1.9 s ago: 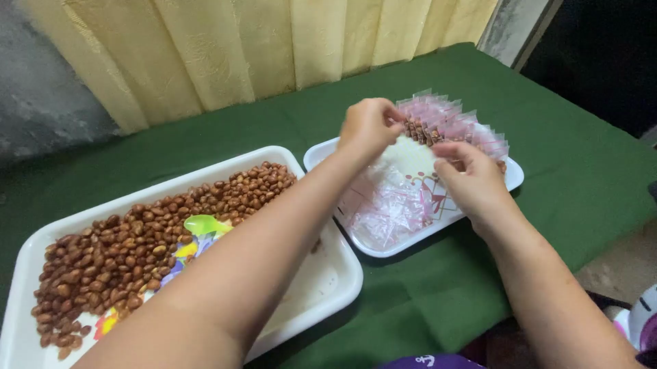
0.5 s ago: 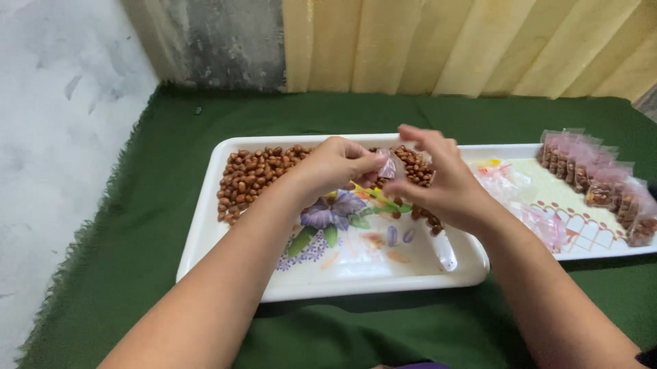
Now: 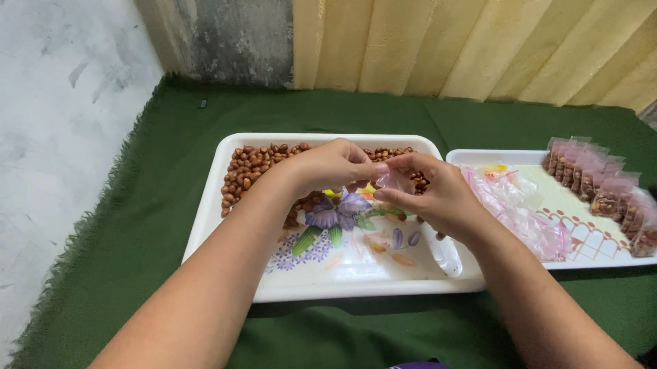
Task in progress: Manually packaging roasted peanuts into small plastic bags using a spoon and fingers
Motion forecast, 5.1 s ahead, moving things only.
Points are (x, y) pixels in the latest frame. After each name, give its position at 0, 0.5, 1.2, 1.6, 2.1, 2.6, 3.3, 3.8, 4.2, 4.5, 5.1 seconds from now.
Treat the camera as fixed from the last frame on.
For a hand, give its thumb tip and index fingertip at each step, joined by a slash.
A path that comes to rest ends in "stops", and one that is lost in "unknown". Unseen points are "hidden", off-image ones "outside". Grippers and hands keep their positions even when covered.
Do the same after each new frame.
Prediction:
lime green plastic spoon: (386, 195) (386, 195) (386, 195) (386, 195) (359, 178) (347, 194) (364, 173) (376, 167) (373, 174) (369, 174) (359, 177)
small clear zip bag with pink seal: (391, 179) (389, 165) (388, 169) (379, 158) (322, 142) (319, 144) stops
left hand: (381, 169)/(372, 187) (412, 195)/(399, 159) (401, 195)/(395, 165) (391, 170)/(388, 153) (340, 151)/(326, 129) (338, 155)/(333, 136) (330, 154)/(330, 138) (336, 162)/(329, 139) (336, 161)/(332, 139) (333, 160)/(327, 142) (336, 160)/(326, 139)
right hand: (374, 203)/(383, 165) (391, 160)/(391, 152) (392, 164)/(389, 159) (400, 151)/(384, 161) (389, 192)/(391, 191) (383, 186)/(381, 185) (400, 170)/(391, 164) (416, 162)/(406, 160) (409, 175)/(401, 171) (401, 178)/(395, 173) (389, 184)/(383, 183)

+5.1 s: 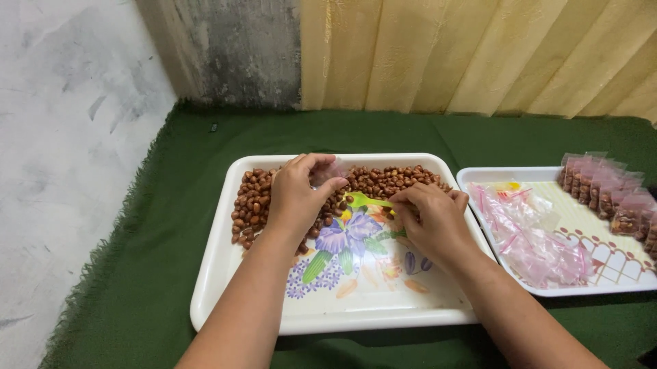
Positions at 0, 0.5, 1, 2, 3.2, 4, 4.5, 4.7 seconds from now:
lime green plastic spoon: (368, 201) (371, 195) (377, 177) (367, 170) (351, 202) (365, 189) (373, 170) (364, 174)
left hand: (345, 183)/(334, 163) (344, 176)/(335, 166) (342, 173)/(334, 165) (358, 181)/(346, 168) (337, 165)/(319, 153) (342, 167)/(328, 159) (356, 182)/(345, 170) (356, 180)/(345, 169)
right hand: (399, 207)/(392, 205) (404, 200)/(397, 196) (409, 185)/(404, 180) (405, 175)/(403, 172) (390, 208)/(384, 201) (400, 194)/(395, 187) (411, 176)/(409, 172) (406, 175)/(401, 170)

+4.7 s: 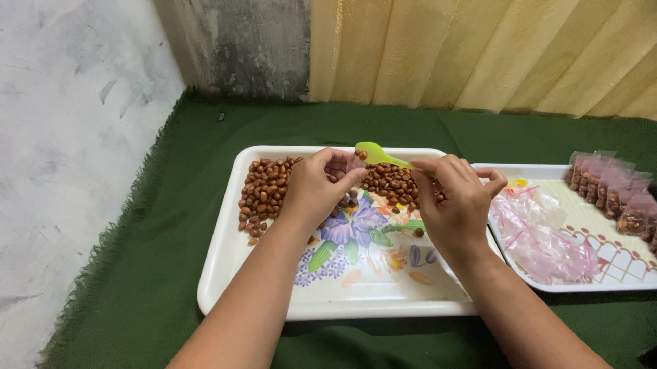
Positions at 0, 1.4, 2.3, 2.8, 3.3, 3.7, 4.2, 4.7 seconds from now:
lime green plastic spoon: (382, 157) (370, 182) (386, 154) (371, 191) (373, 190) (380, 183) (374, 189) (383, 177)
small clear zip bag with pink seal: (348, 168) (333, 153) (350, 167) (335, 157) stops
left hand: (365, 172)/(353, 161) (346, 154)/(332, 144) (364, 173)/(352, 160) (344, 153)/(333, 148) (347, 156)/(335, 150) (349, 157)/(336, 150) (350, 159)/(337, 152) (352, 162)/(338, 153)
right hand: (416, 168)/(411, 162) (400, 191)/(397, 189) (418, 171)/(414, 168) (406, 197)/(404, 192) (407, 196)/(405, 190) (413, 192)/(411, 187) (406, 194)/(402, 191) (414, 187)/(413, 181)

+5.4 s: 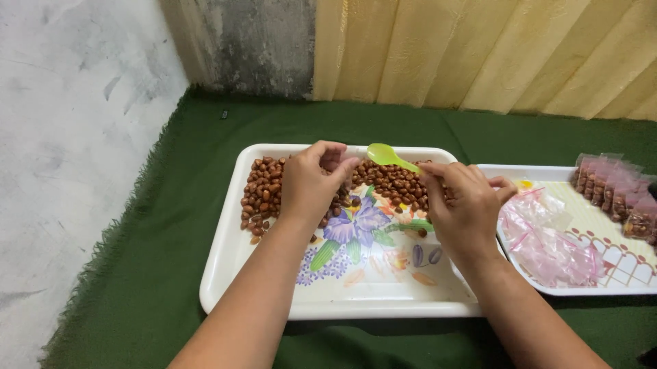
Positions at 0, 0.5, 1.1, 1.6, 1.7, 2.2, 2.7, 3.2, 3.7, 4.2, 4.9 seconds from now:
lime green plastic spoon: (391, 158) (376, 188) (393, 160) (392, 153) (382, 177) (379, 187) (392, 164) (389, 159) (357, 212) (342, 209) (365, 192)
small clear zip bag with pink seal: (345, 162) (342, 158) (348, 163) (349, 164) (347, 161) (344, 158) (350, 163) (350, 164) (333, 151) (324, 144) (318, 141)
left hand: (359, 162)/(345, 151) (351, 157)/(339, 148) (362, 169)/(347, 156) (364, 167)/(352, 155) (359, 161)/(346, 152) (354, 156)/(343, 149) (364, 167)/(349, 155) (365, 167)/(351, 155) (344, 147)/(331, 142) (334, 138)/(320, 136) (325, 134)/(313, 132)
right hand: (424, 172)/(422, 170) (407, 194)/(406, 188) (425, 175)/(422, 172) (428, 168)/(425, 163) (415, 184)/(414, 179) (410, 194)/(409, 190) (422, 178)/(422, 173) (420, 174)/(417, 171) (397, 207)/(391, 203) (382, 206)/(379, 202) (397, 196)/(394, 193)

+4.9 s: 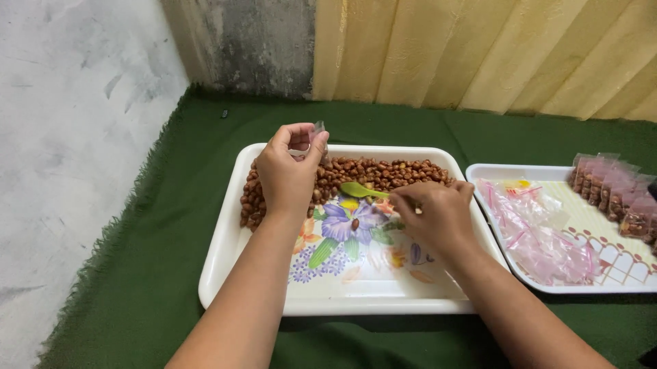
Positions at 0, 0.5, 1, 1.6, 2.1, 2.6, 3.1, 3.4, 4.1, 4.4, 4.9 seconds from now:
lime green plastic spoon: (363, 192) (347, 229) (367, 202) (372, 196) (375, 195) (380, 180) (390, 159) (385, 158) (368, 195) (370, 196) (376, 191)
small clear zip bag with pink seal: (317, 140) (321, 143) (326, 148) (330, 149) (331, 149) (332, 151) (355, 170) (355, 171) (337, 155) stops
left hand: (324, 134)/(312, 132) (331, 137)/(318, 135) (337, 142)/(324, 139) (341, 143)/(327, 141) (341, 144)/(329, 142) (343, 148)/(329, 142) (369, 178)/(357, 162) (370, 179)/(357, 162) (346, 151)/(333, 146) stops
right hand: (395, 195)/(392, 192) (382, 211)/(376, 213) (409, 194)/(399, 189) (401, 196)/(396, 190) (404, 195)/(400, 191) (412, 186)/(407, 181) (426, 170)/(422, 163) (421, 171)/(415, 165) (400, 196)/(396, 194) (400, 198)/(397, 196) (408, 194)/(403, 190)

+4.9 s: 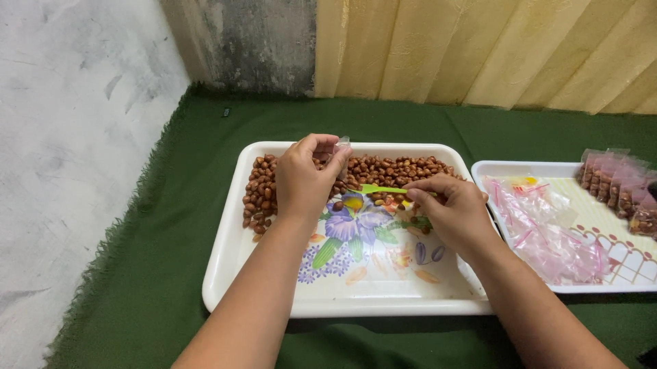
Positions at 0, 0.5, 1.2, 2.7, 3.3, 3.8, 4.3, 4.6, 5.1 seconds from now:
lime green plastic spoon: (380, 189) (383, 181) (390, 160) (381, 181) (366, 201) (366, 199) (360, 200) (362, 197) (394, 165)
small clear zip bag with pink seal: (342, 156) (341, 156) (357, 169) (350, 160) (350, 162) (346, 160) (346, 159) (345, 158) (355, 169)
left hand: (351, 152)/(338, 145) (351, 152)/(338, 146) (370, 175)/(361, 163) (359, 156)/(347, 151) (359, 156)/(346, 152) (355, 155)/(344, 151) (354, 153)/(342, 148) (352, 151)/(339, 147) (369, 172)/(357, 161)
right hand: (413, 191)/(408, 188) (418, 189)/(411, 183) (424, 166)/(422, 163) (419, 183)/(416, 181) (401, 200)/(399, 198) (404, 200)/(400, 196) (390, 200)/(390, 201) (396, 197)/(393, 193) (426, 175)/(425, 169)

